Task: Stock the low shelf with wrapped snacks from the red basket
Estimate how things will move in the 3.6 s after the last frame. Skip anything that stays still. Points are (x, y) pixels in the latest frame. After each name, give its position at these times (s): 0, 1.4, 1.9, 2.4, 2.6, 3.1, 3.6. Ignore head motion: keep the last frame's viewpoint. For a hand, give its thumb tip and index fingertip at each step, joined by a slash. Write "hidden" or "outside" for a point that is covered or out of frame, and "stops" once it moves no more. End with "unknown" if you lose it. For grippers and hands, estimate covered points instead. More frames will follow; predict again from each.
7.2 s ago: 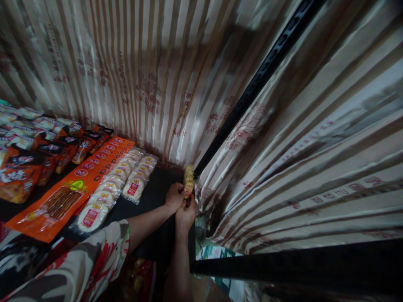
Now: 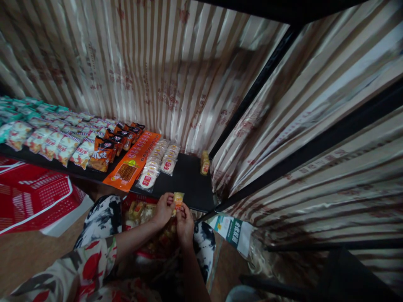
small yellow wrapped snack: (178, 202) (202, 182) (207, 175) (208, 171) stops
left hand: (173, 204)/(175, 198) (198, 186)/(200, 180) unknown
right hand: (178, 209)/(179, 203) (202, 191)/(204, 185) (205, 183)/(209, 178) (207, 180)/(210, 175) stops

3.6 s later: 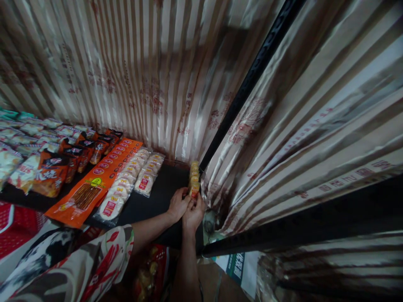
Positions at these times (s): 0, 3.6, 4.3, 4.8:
small yellow wrapped snack: hidden (111, 280) (126, 270) (148, 250)
left hand: (188, 197)/(189, 190) (102, 277)/(112, 271) (129, 252)/(133, 252) (151, 240)/(154, 238)
right hand: (194, 201)/(198, 192) (120, 283)/(118, 270) (122, 282)/(126, 273) (144, 262)/(149, 250)

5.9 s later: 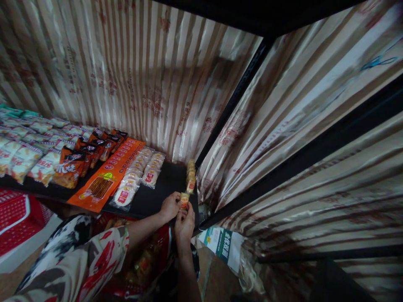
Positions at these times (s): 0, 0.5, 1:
small yellow wrapped snack: (184, 201) (190, 195) (191, 191)
left hand: (180, 202)/(183, 198) (186, 199)/(189, 195) (189, 198)/(191, 191)
right hand: (182, 211)/(188, 202) (187, 207)/(193, 197) (188, 200)/(195, 192)

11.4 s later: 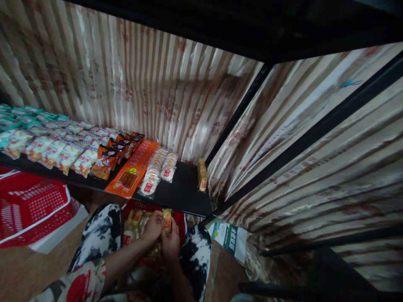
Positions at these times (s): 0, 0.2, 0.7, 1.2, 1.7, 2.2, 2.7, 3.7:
small yellow wrapped snack: (167, 221) (174, 218) (190, 204) (201, 199) (204, 195) (206, 192) stops
left hand: (164, 220)/(165, 218) (173, 215)/(173, 215) (188, 203)/(188, 201) (197, 199)/(199, 195) (200, 199)/(204, 194) (203, 195)/(206, 191) (203, 192)/(206, 189) (201, 190)/(203, 188)
right hand: (164, 226)/(169, 216) (172, 222)/(176, 214) (188, 210)/(191, 204) (198, 203)/(203, 197) (202, 202)/(207, 195) (203, 197)/(209, 191) stops

